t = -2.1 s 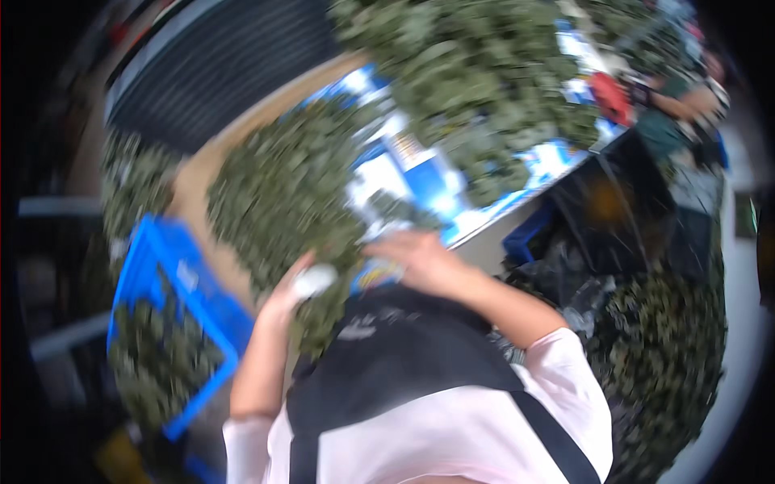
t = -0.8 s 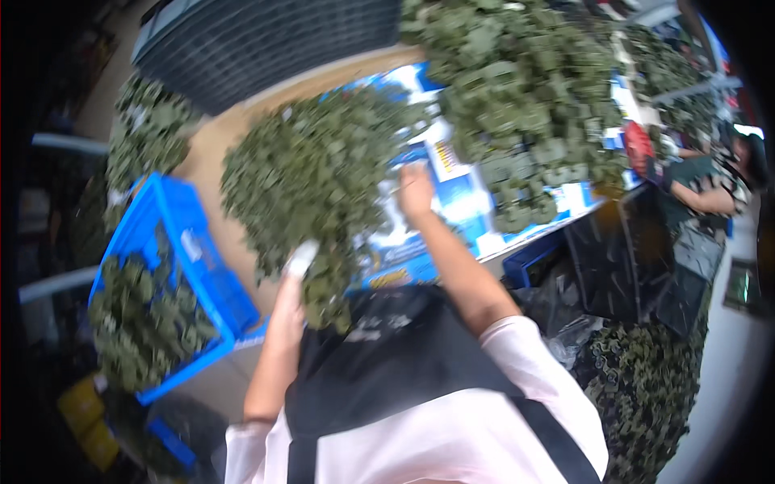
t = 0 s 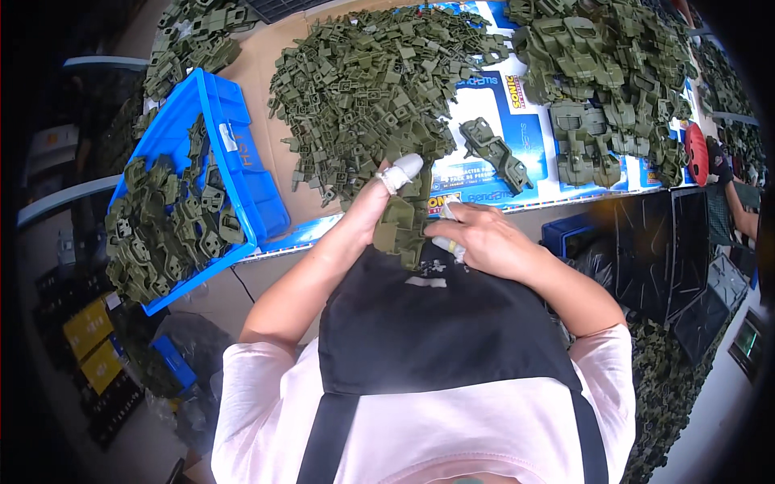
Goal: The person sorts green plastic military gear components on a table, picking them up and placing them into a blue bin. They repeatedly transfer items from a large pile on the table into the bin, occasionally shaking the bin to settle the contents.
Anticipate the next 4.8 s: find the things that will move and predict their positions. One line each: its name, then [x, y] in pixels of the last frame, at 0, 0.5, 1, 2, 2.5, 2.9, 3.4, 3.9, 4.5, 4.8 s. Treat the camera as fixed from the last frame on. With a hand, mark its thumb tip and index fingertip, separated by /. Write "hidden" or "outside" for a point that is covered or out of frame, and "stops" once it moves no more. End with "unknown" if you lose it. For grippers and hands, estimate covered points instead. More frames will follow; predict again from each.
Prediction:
green plastic toy vehicle half shell: [406, 208] [406, 210] [374, 158] [420, 208] [420, 218] [421, 214] [391, 209] [416, 199] [439, 197] [437, 215]
green plastic toy vehicle half shell: [495, 155] [495, 155] [491, 143] [438, 202] [430, 212] [434, 207] [395, 200] [418, 186] [449, 182] [443, 196]
left hand: [412, 154]/[431, 155] [417, 174]/[420, 167] [359, 131]/[371, 123] [420, 231]/[437, 169] [401, 231]/[434, 189] [411, 231]/[435, 163] [392, 238]/[388, 176] [413, 223]/[409, 158] [390, 213]/[388, 130] [394, 227]/[384, 162]
right hand: [463, 244]/[433, 229] [454, 246]/[420, 237] [498, 187]/[511, 150] [450, 225]/[440, 176] [457, 235]/[440, 194] [452, 222]/[442, 186] [393, 235]/[385, 161] [429, 203]/[405, 137] [474, 202]/[486, 132] [477, 232]/[489, 181]

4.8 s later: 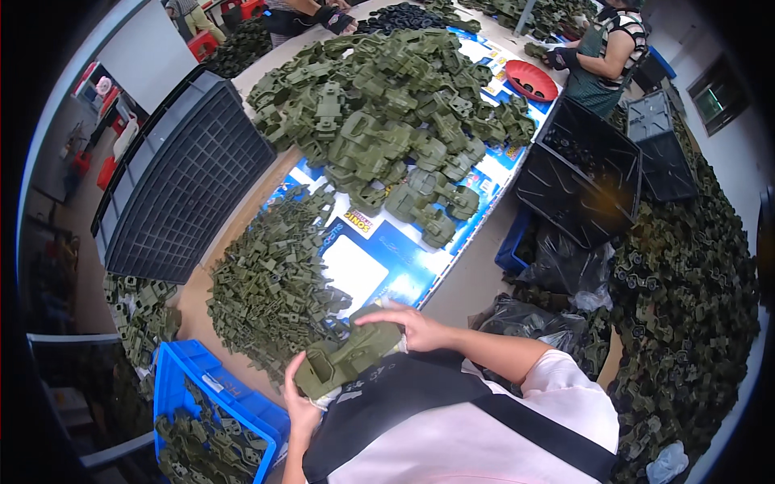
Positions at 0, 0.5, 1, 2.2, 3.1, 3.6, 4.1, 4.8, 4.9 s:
green plastic toy vehicle half shell: [351, 361] [506, 172] hidden hidden hidden hidden hidden hidden hidden
green plastic toy vehicle half shell: [346, 347] [505, 169] hidden hidden hidden hidden hidden hidden hidden
green plastic toy vehicle half shell: hidden hidden hidden [263, 388] [280, 375] [291, 383] [299, 388] [324, 387] [325, 390]
green plastic toy vehicle half shell: hidden hidden hidden [280, 366] [375, 260] stops
left hand: [339, 384]/[301, 352] [302, 371]/[273, 350] [279, 383]/[252, 369] [294, 399]/[300, 396] [257, 378]/[280, 355] [274, 375]/[274, 358] [280, 383]/[286, 365] [333, 382]/[323, 355] [335, 386]/[324, 358]
right hand: [381, 352]/[359, 319] [510, 198]/[523, 192] [482, 165]/[490, 160] [296, 384]/[264, 357] [364, 306]/[360, 295] [385, 325]/[370, 323] [345, 330]/[347, 320] [359, 345]/[332, 350] [360, 346]/[333, 352]

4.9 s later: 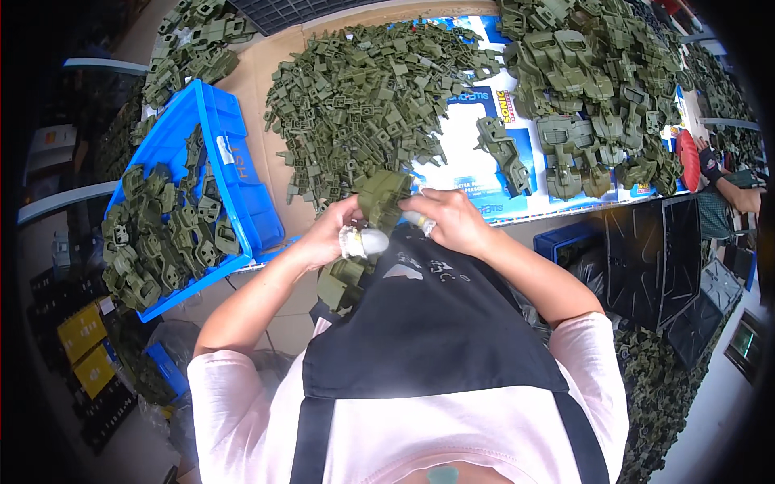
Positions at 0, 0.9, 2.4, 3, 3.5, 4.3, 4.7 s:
green plastic toy vehicle half shell: [364, 238] [381, 211] [341, 183] [365, 172] [359, 164] [338, 178] [319, 175]
green plastic toy vehicle half shell: [504, 155] [504, 155] [460, 138] [456, 125] [391, 155] [356, 163] [334, 162]
left hand: [383, 242]/[389, 203] [380, 176]/[396, 181] [325, 166]/[338, 154] [358, 158]/[358, 141] [367, 162]/[352, 138] [357, 190]/[331, 158] [318, 172]/[306, 142]
right hand: [435, 219]/[404, 204] [435, 249]/[413, 237] [452, 175]/[455, 166] [457, 147]/[464, 138] [401, 193]/[401, 153] [379, 224]/[388, 152] [392, 188]/[398, 146]

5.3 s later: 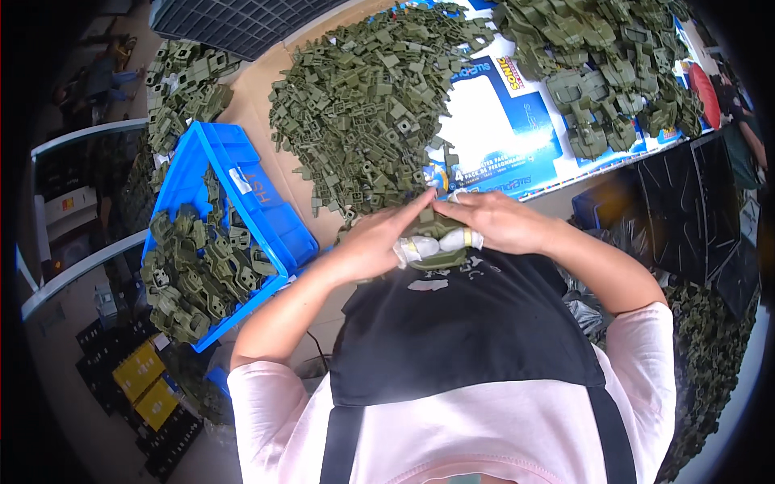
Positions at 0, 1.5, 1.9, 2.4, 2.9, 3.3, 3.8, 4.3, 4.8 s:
green plastic toy vehicle half shell: [424, 232] [392, 240] [419, 232] [410, 210] [456, 217] [469, 222] [687, 63] hidden hidden
green plastic toy vehicle half shell: [434, 223] [398, 228] [417, 219] [405, 197] [469, 200] [472, 202] [684, 56] hidden hidden
left hand: [417, 247]/[431, 190] [408, 264]/[393, 208] [412, 253]/[402, 204] [400, 235]/[379, 170] [457, 218]/[448, 164] [417, 246]/[399, 183] [371, 128]/[300, 70] [188, 305]/[170, 318] [207, 318]/[191, 331]
right hand: [464, 238]/[440, 204] [414, 250]/[366, 216] [436, 216]/[371, 193] [414, 207]/[363, 160] [490, 220]/[464, 156] [518, 243]/[517, 184] [681, 85]/[701, 88] unknown

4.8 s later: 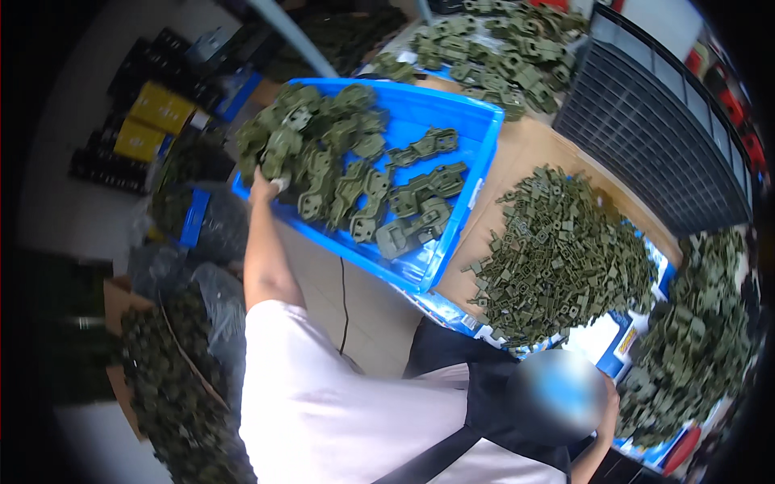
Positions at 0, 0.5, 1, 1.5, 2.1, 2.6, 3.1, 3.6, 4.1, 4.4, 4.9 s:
green plastic toy vehicle half shell: [264, 151] [472, 205] [537, 292] [549, 310] [538, 355] [528, 365] [530, 316] [525, 360] [523, 368] [531, 363] [545, 311]
green plastic toy vehicle half shell: [280, 148] [490, 215] [596, 364] [598, 367] [599, 371] [599, 371] [599, 371] [599, 371] [599, 371] [599, 371] [601, 350]
left hand: [282, 181]/[258, 167] [482, 252]/[457, 187] [532, 297]/[541, 298] [552, 302]/[556, 299] [548, 364]/[561, 339] [534, 375]/[555, 354] [550, 294]/[551, 298] [552, 340]/[551, 346] [552, 349]/[550, 351] [560, 351]/[556, 349] [551, 283]/[562, 295]
right hand: [592, 392]/[599, 370] [541, 360]/[593, 324] [569, 385]/[607, 375] [613, 305]/[620, 298] [571, 377]/[579, 361] [561, 380]/[565, 364] [593, 323]/[604, 310] [539, 411]/[532, 389] [526, 411]/[521, 395] [524, 409]/[523, 395] [574, 379]/[598, 361]

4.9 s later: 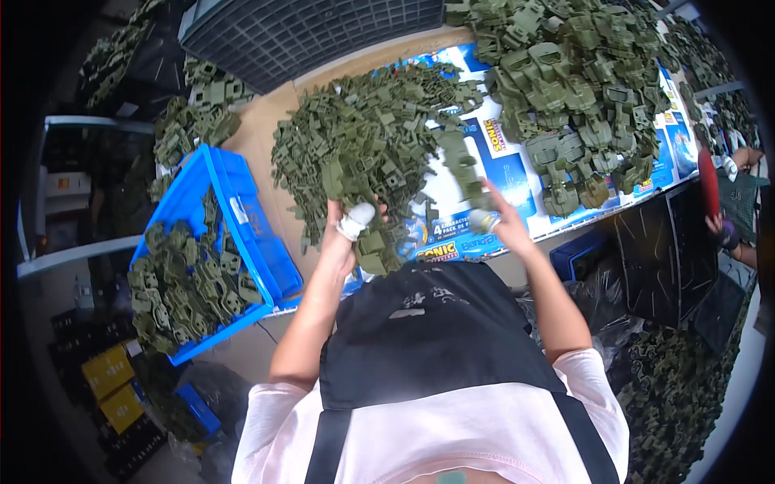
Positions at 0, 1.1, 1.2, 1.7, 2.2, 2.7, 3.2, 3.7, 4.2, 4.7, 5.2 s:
green plastic toy vehicle half shell: [361, 215] [414, 260] [417, 269] [415, 274] [416, 279] [392, 268] [403, 275] [395, 231] [433, 245] hidden hidden
green plastic toy vehicle half shell: [465, 172] [429, 252] [428, 261] [425, 268] [427, 272] [396, 255] [401, 265] [412, 222] [436, 227] hidden hidden
left hand: [332, 197]/[363, 188] [417, 269]/[427, 206] [409, 289]/[429, 230] [402, 290]/[429, 242] [415, 295]/[431, 243] [387, 296]/[379, 239] [392, 297]/[386, 247] [388, 243]/[370, 191] [402, 274]/[375, 196] [243, 242]/[192, 229] [224, 273]/[202, 261]
right hand: [472, 218]/[480, 180] [448, 270]/[427, 224] [451, 278]/[425, 241] [445, 284]/[426, 249] [441, 285]/[427, 253] [409, 282]/[396, 225] [411, 277]/[371, 238] [419, 243]/[424, 165] [472, 266]/[484, 206] [572, 32]/[551, 2] [520, 106]/[487, 85]

